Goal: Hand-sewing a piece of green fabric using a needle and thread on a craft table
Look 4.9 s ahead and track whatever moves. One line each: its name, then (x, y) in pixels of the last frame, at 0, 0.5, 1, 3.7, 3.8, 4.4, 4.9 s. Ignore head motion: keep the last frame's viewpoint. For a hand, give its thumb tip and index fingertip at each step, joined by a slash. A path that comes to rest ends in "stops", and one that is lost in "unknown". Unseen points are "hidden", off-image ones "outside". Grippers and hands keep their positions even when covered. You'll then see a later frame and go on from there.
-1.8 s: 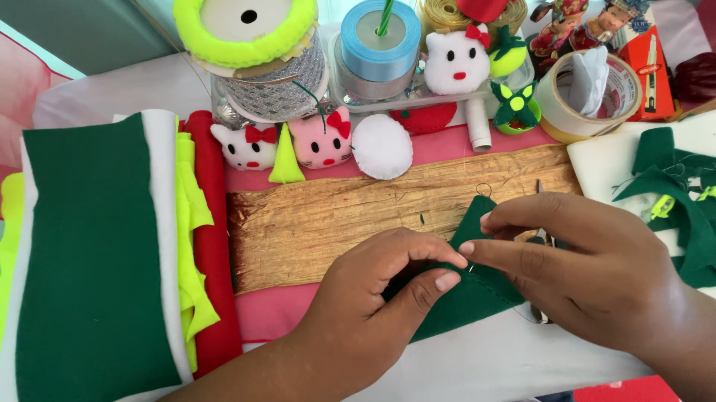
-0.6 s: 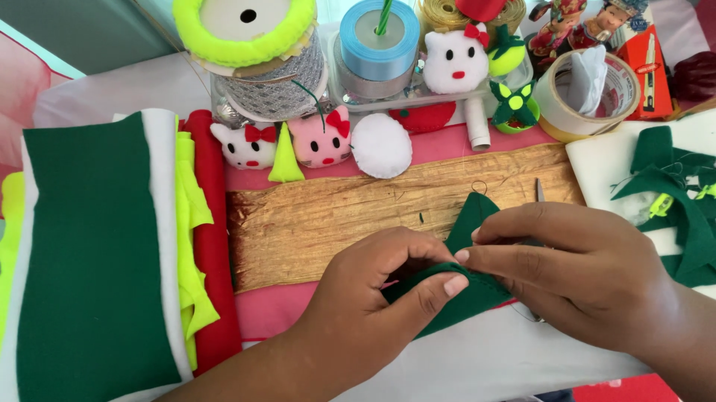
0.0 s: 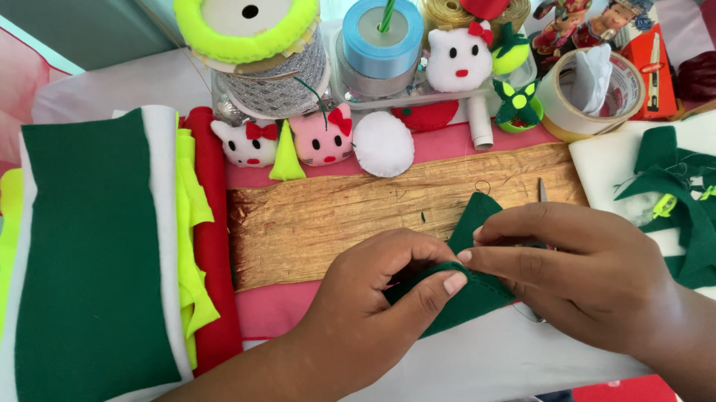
folded green felt piece: (471, 285) (470, 285) (469, 285) (464, 277) stops
left hand: (455, 277)/(457, 267) (451, 276)/(453, 266) (451, 271)/(455, 264) (439, 254)/(439, 253) (439, 258)/(441, 250) (441, 261)/(440, 260) (444, 266)/(444, 261)
right hand: (504, 262)/(472, 260) (496, 267)/(468, 260) (496, 271)/(470, 259) (652, 190)/(649, 178) (604, 226)/(579, 211) (492, 288)/(490, 267) (493, 285)/(489, 267)

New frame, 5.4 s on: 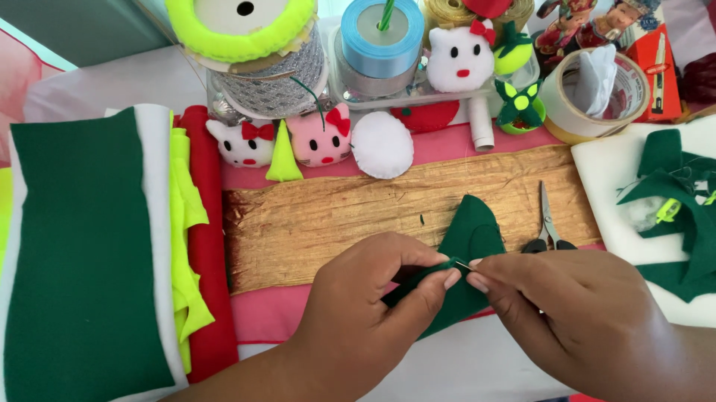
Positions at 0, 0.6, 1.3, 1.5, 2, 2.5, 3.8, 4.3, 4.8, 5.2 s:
folded green felt piece: (461, 279) (467, 264) (485, 278) (477, 282) (480, 285) (481, 296) (479, 291) (478, 292) stops
sewing needle with dark thread: (462, 266) (461, 267) (484, 275) (476, 268) (531, 219) (645, 94) (488, 259) (487, 261) (477, 270) hidden
left hand: (444, 278)/(439, 263) (458, 292)/(458, 273) (469, 297)/(472, 290) (462, 289)/(468, 281) (464, 293)/(462, 292) (463, 302)/(462, 301) (457, 285)/(458, 283) (457, 284)/(462, 281) (455, 283)/(457, 281) (457, 282)/(453, 283)
right hand: (492, 288)/(485, 268) (484, 295)/(473, 271) (488, 350)/(521, 245) (518, 274)/(488, 273) (537, 203)/(547, 209) (676, 78)/(662, 58) (517, 252)/(476, 259) (510, 258)/(472, 262) (501, 273)/(472, 264) (494, 278)/(472, 267)

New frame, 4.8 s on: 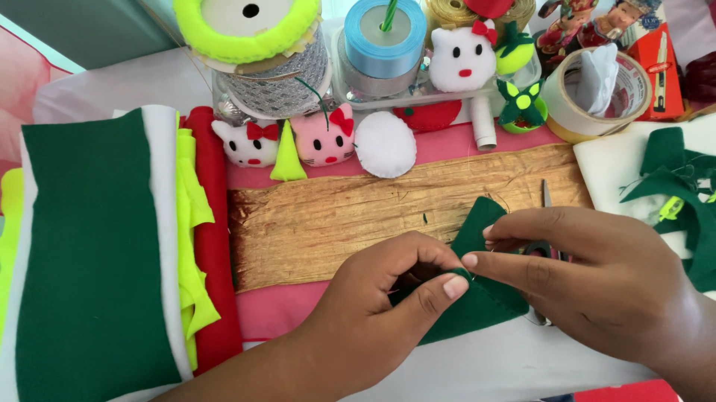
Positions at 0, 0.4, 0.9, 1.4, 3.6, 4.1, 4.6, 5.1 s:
folded green felt piece: (479, 290) (476, 293) (471, 297) (457, 291) (440, 267) (437, 269) (448, 286) (439, 295)
sewing needle with dark thread: (479, 268) hidden hidden hidden hidden hidden hidden (463, 273)
left hand: (458, 280)/(460, 278) (459, 279)/(456, 281) (458, 278)/(455, 280) (447, 261)/(442, 268) (408, 226)/(409, 232) (406, 226)/(407, 237) (426, 250)/(424, 251) (440, 271)/(433, 277)
right hand: (503, 270)/(474, 262) (496, 276)/(474, 265) (497, 277)/(475, 267) (487, 277)/(465, 235) unknown

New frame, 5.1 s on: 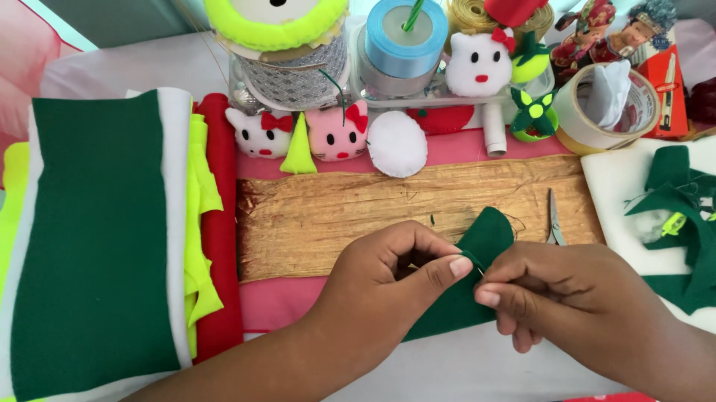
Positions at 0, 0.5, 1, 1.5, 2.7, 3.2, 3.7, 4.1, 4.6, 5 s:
folded green felt piece: (462, 288) (465, 290) (465, 292) (475, 280) (491, 312) (502, 313) (510, 311) (500, 298) stops
sewing needle with dark thread: (479, 270) (477, 272) (476, 271) (477, 273) (490, 276) outside (644, 172) (580, 216) (498, 271) (498, 272)
left hand: (464, 264)/(456, 270) (467, 268)/(458, 271) (467, 272)/(459, 272) (468, 282)/(470, 270) (485, 297)/(481, 295) (484, 299)/(478, 301) (493, 297)/(486, 301) (477, 272)/(480, 274) (481, 269)/(487, 273) (482, 269)/(488, 273)
right hand: (484, 295)/(488, 311) (480, 292)/(481, 307) (478, 291)/(481, 309) (480, 289)/(487, 306) (489, 265)/(471, 270) outside/(709, 82) (696, 78)/(684, 89) (552, 249)/(512, 243) (535, 265)/(501, 257) (534, 266)/(500, 257)

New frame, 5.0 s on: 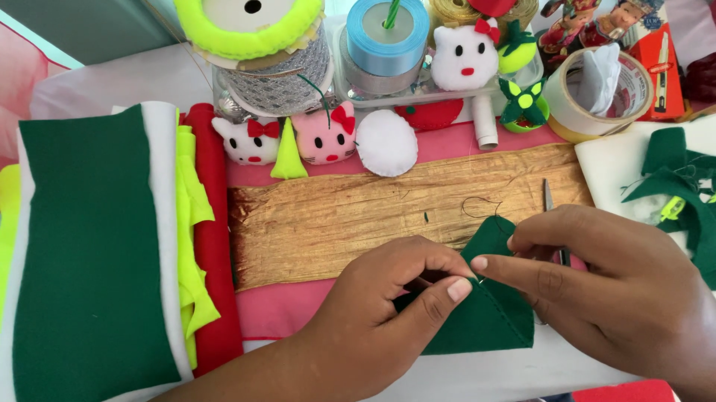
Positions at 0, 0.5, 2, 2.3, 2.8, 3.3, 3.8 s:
folded green felt piece: (486, 304) (484, 305) (484, 313) (486, 315) (465, 312) (462, 321) (467, 308)
sewing needle with dark thread: (482, 279) (480, 281) (477, 285) (477, 288) (479, 294) (480, 300) (483, 313)
left hand: (462, 279)/(471, 282) (464, 280)/(471, 284) (467, 284)/(465, 294) (467, 284)/(465, 292) (458, 273)/(453, 279) (470, 289)/(468, 292) (462, 276)/(463, 279)
right hand: (519, 271)/(484, 263) (518, 273)/(484, 266) (511, 282)/(481, 272) (505, 280)/(482, 273) (492, 314)/(479, 265) (494, 311)/(471, 302) (485, 323)/(488, 312)

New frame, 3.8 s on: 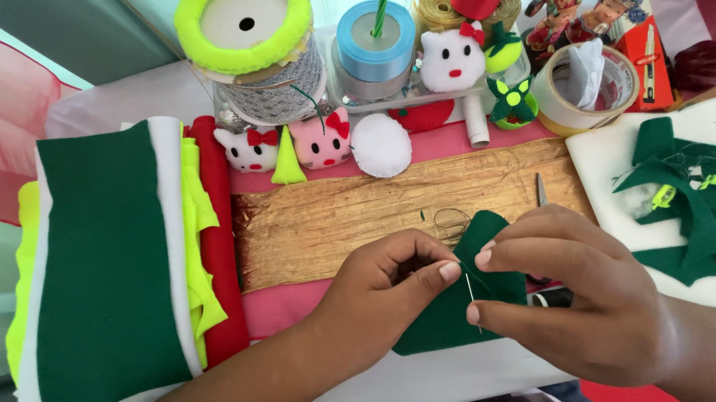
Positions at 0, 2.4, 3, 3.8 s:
folded green felt piece: (461, 299) (436, 263) (451, 278) (448, 279)
sewing needle with dark thread: (473, 301) hidden (452, 253) (457, 257)
left hand: (455, 268)/(457, 271) (403, 221)/(408, 223) (436, 251)/(436, 260) (440, 252)/(436, 261)
right hand: (475, 311)/(478, 300) (673, 203)/(645, 198) (484, 269)/(467, 251) (472, 276)/(468, 285)

